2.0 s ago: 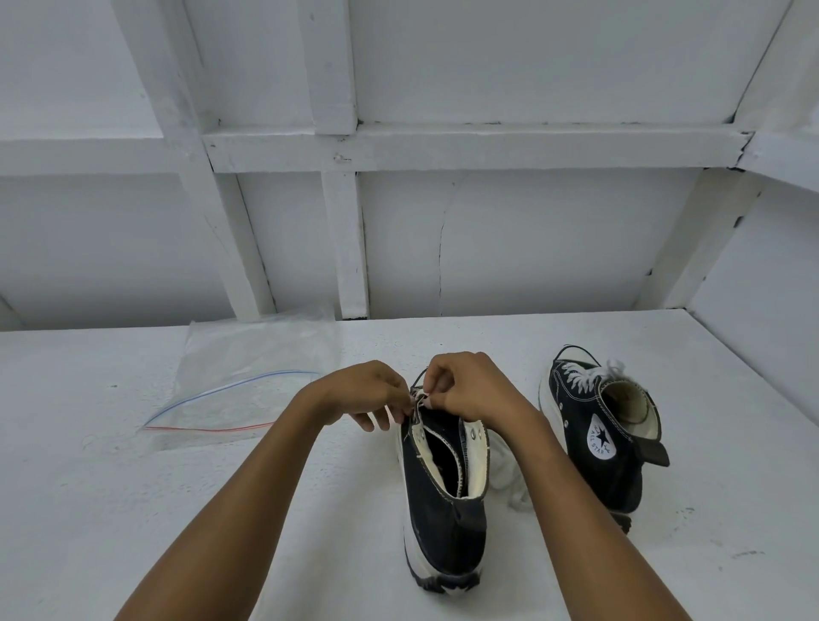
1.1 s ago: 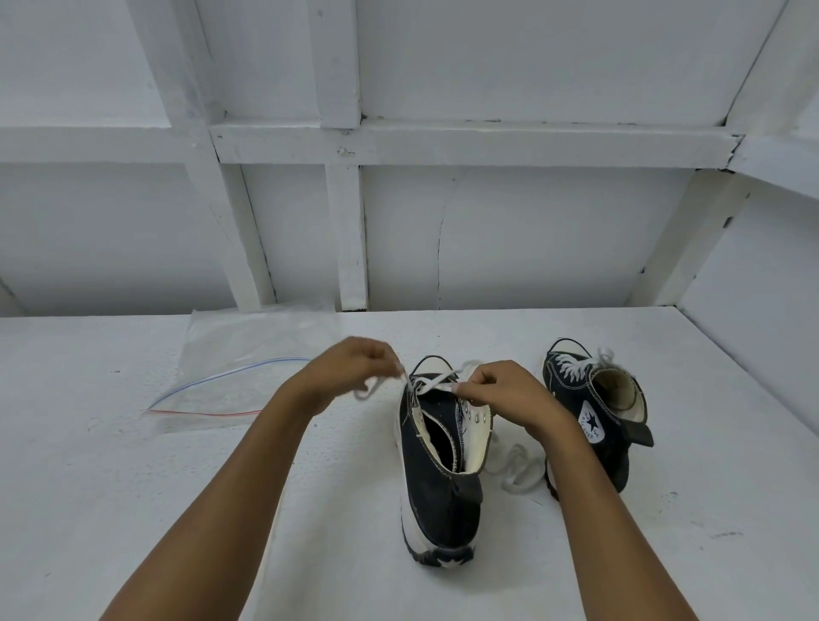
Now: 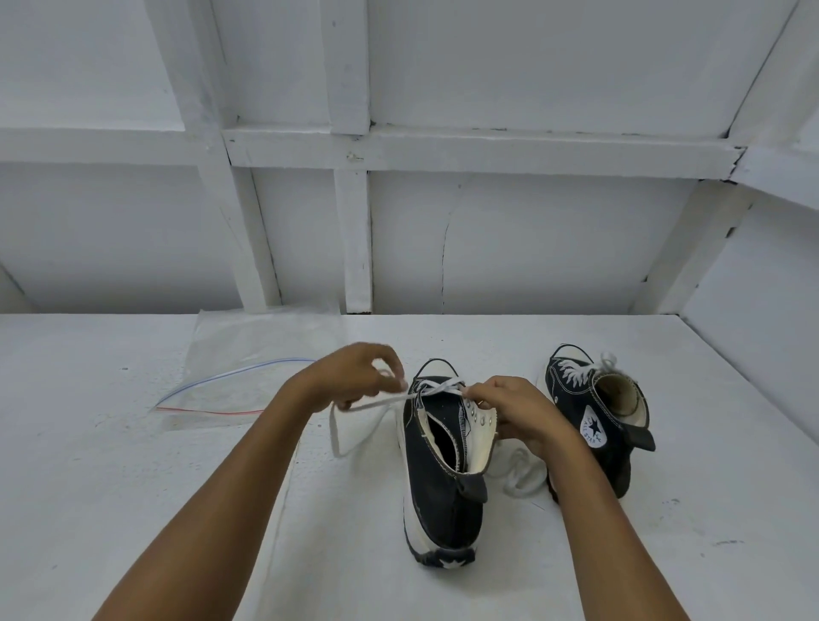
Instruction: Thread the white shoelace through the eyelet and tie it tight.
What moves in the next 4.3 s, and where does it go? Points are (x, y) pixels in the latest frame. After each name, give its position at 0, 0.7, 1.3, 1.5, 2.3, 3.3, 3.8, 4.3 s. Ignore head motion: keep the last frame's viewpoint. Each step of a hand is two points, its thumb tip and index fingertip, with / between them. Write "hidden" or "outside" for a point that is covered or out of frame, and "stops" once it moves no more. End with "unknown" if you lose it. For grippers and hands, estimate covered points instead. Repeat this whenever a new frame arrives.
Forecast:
white shoelace: (429, 391) (432, 389) (426, 391) (429, 389) (430, 388) (434, 388) (461, 398) (462, 399)
left hand: (406, 386)/(397, 385) (391, 401)/(396, 406) (396, 400)/(394, 416) (359, 371)/(362, 375) (365, 389)/(366, 405) (403, 364)/(408, 366) (452, 390)/(453, 395) (453, 393)/(456, 396)
right hand: (461, 391)/(476, 399) (461, 390)/(466, 396) (460, 390)/(477, 393) (456, 389)/(479, 402) (468, 405)/(474, 412) (474, 410)/(471, 413) stops

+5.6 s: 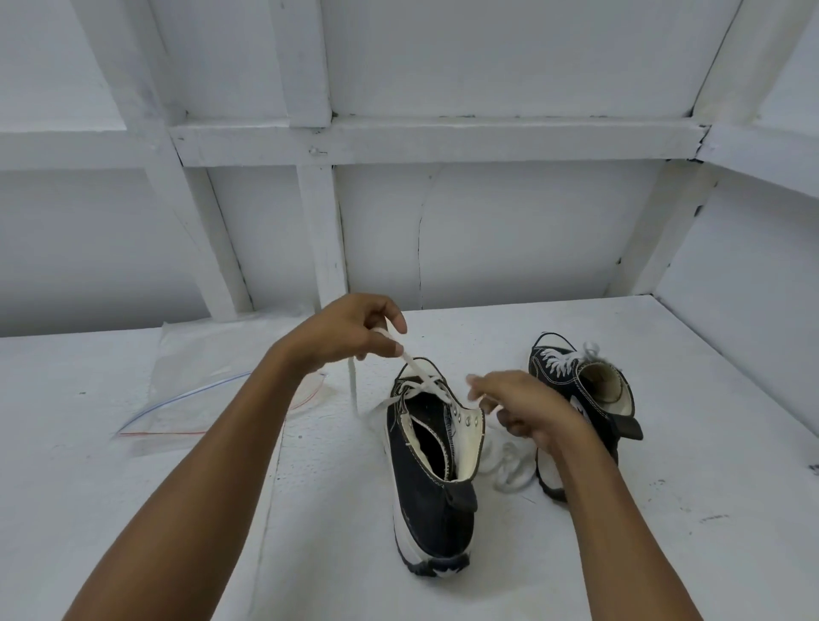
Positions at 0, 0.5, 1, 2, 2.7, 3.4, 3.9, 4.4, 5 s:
white shoelace: (425, 384) (423, 385) (418, 387) (424, 391) (461, 369) (423, 264) (443, 373) (426, 389) (407, 388)
left hand: (398, 351)/(401, 334) (400, 315)/(396, 335) (399, 362)/(407, 361) (409, 368)/(415, 371) (463, 334)/(463, 368) (370, 263)/(354, 264) (385, 338)/(371, 330) (418, 397)/(399, 412) (395, 406)/(400, 415)
right hand: (470, 383)/(471, 400) (469, 374)/(478, 390) (488, 360)/(495, 377) (460, 406)/(457, 407) (481, 307)/(487, 332) (526, 234)/(542, 272) (476, 264)/(501, 286) (446, 371)/(435, 374) (419, 400)/(417, 402)

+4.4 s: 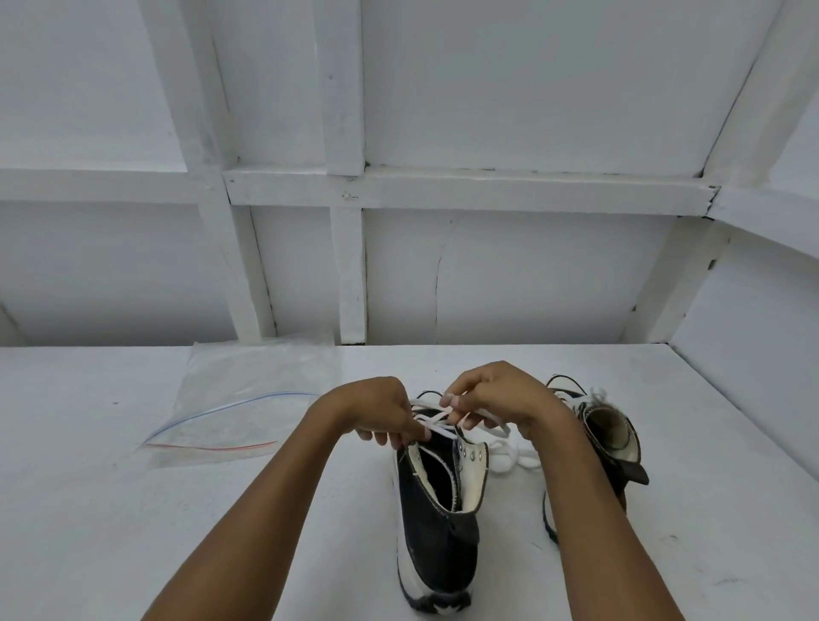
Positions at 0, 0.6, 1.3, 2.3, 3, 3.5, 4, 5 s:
white shoelace: (436, 423) (418, 420) (427, 419) (433, 423) (432, 427) (427, 429) (428, 425) (376, 453)
left hand: (428, 430)/(409, 443) (406, 437)/(410, 446) (374, 381)/(380, 398) (396, 443)/(391, 452) (390, 397)/(395, 415) (394, 433)/(393, 446) (359, 412)/(351, 434) (450, 426)/(451, 429)
right hand: (456, 406)/(446, 408) (429, 433)/(427, 434) (419, 382)/(452, 411) (486, 314)/(475, 360) (449, 397)/(464, 389) (460, 443)/(462, 442) (453, 432)/(475, 446) (470, 449)/(475, 456)

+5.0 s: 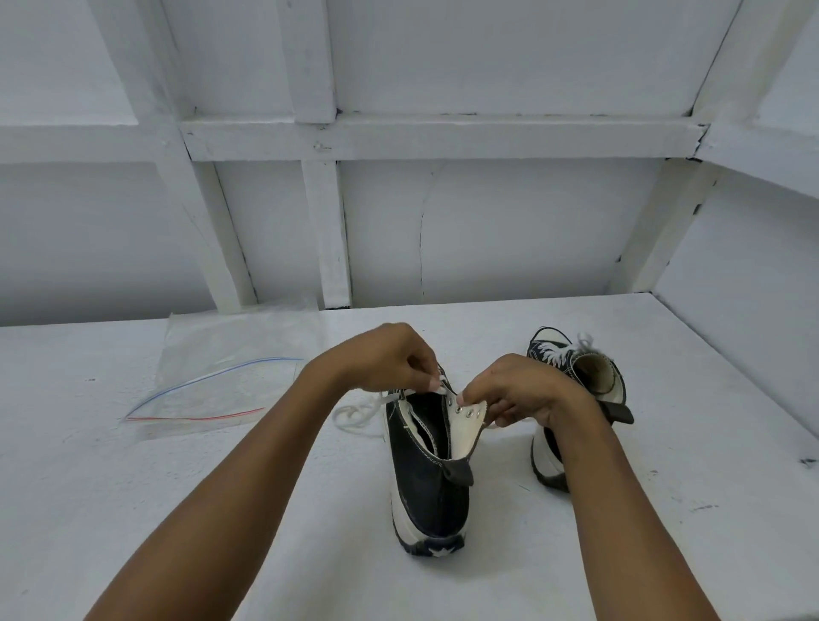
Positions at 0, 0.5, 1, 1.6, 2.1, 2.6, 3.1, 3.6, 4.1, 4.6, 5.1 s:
white shoelace: (365, 412) (450, 396) (435, 372) (414, 379) (423, 380) (432, 382) (430, 386) (453, 399) (425, 384) (459, 342) (438, 267)
left hand: (439, 381)/(439, 384) (444, 391)/(443, 388) (441, 389)/(445, 370) (369, 344)/(370, 336) (406, 357)/(405, 362) (403, 359)/(416, 353) (421, 372)/(428, 375) (437, 386)/(436, 393) (419, 352)/(425, 359) (472, 286)/(483, 320) (403, 269)/(363, 266)
right hand: (459, 403)/(464, 409) (464, 404)/(462, 409) (472, 408)/(455, 408) (464, 391)/(465, 408) (482, 348)/(489, 365) (493, 345)/(507, 364) (461, 402)/(466, 410) (461, 407)/(463, 408) (447, 395)/(454, 409) (506, 242)/(516, 280) (539, 234)/(554, 267)

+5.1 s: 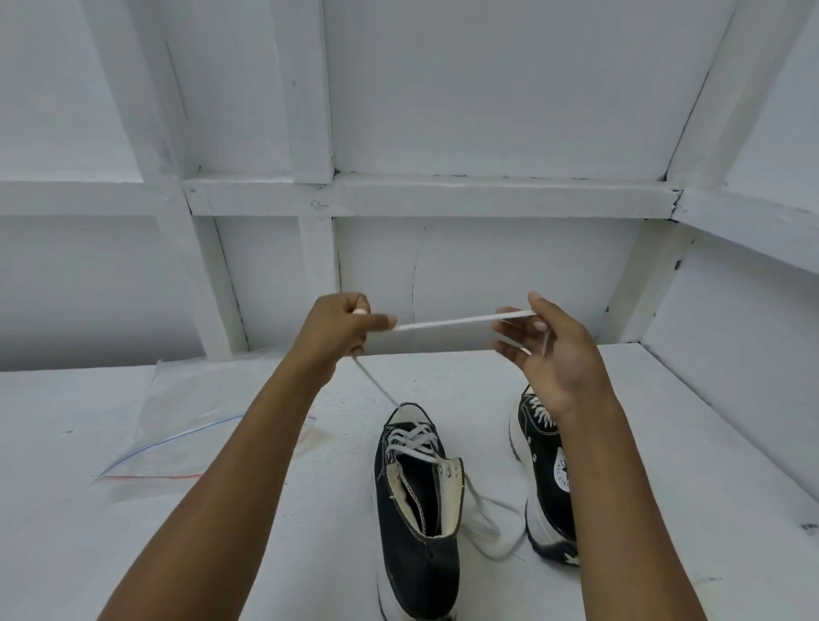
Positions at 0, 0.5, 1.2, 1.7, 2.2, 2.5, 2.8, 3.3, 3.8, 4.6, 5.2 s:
white shoelace: (429, 325) (413, 440) (398, 441) (396, 442) (392, 442) (390, 445) (408, 440) (404, 444) (406, 445) (406, 448) (383, 403)
left hand: (394, 325)/(355, 322) (411, 395)/(386, 414) (381, 462)/(383, 475) (380, 461)/(383, 477) (379, 458)/(388, 473) (366, 459)/(371, 473) (349, 396)/(338, 411) (344, 400)/(350, 419) (375, 450)/(376, 464) (376, 437)/(364, 459) (387, 266)/(403, 280)
right hand: (526, 296)/(541, 331) (437, 390)/(430, 380) (410, 454)/(420, 452) (412, 453)/(426, 446) (402, 445)/(419, 448) (395, 454)/(417, 466) (401, 370)/(437, 412) (404, 408)/(449, 419) (437, 463)/(442, 430) (440, 456)/(453, 469) (369, 356)/(373, 365)

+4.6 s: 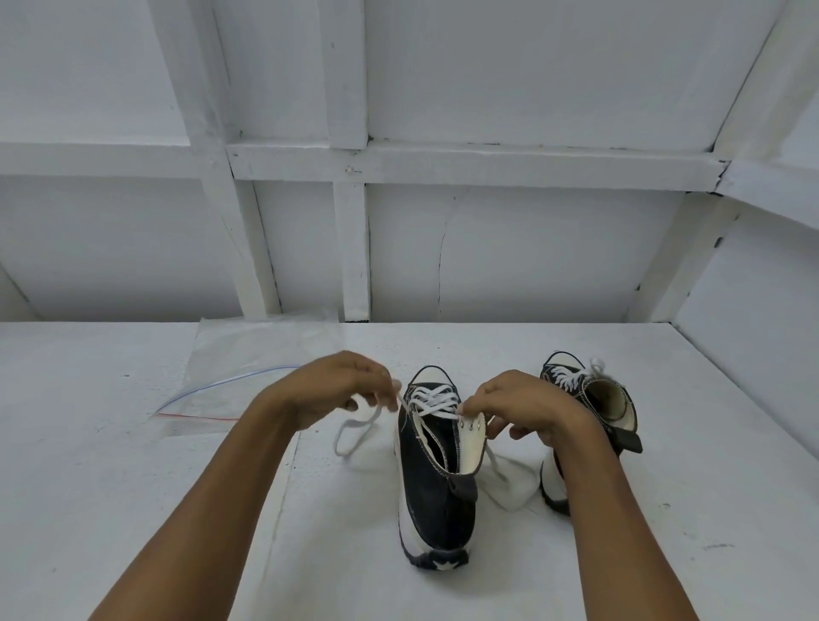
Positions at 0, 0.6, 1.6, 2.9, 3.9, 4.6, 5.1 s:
white shoelace: (430, 401) (412, 352) (433, 404) (435, 407) (436, 410) (441, 405) (446, 407)
left hand: (402, 389)/(390, 408) (421, 221)/(435, 238) (436, 385)/(441, 381) (444, 383)/(442, 389) (443, 380)/(443, 386) (445, 366)/(445, 376) (456, 371)/(455, 380)
right hand: (461, 410)/(473, 423) (399, 309)/(403, 318) (457, 407)/(476, 423) (489, 401)/(477, 404) (483, 378)/(490, 397) (474, 405)/(473, 413) (478, 418)/(475, 412)

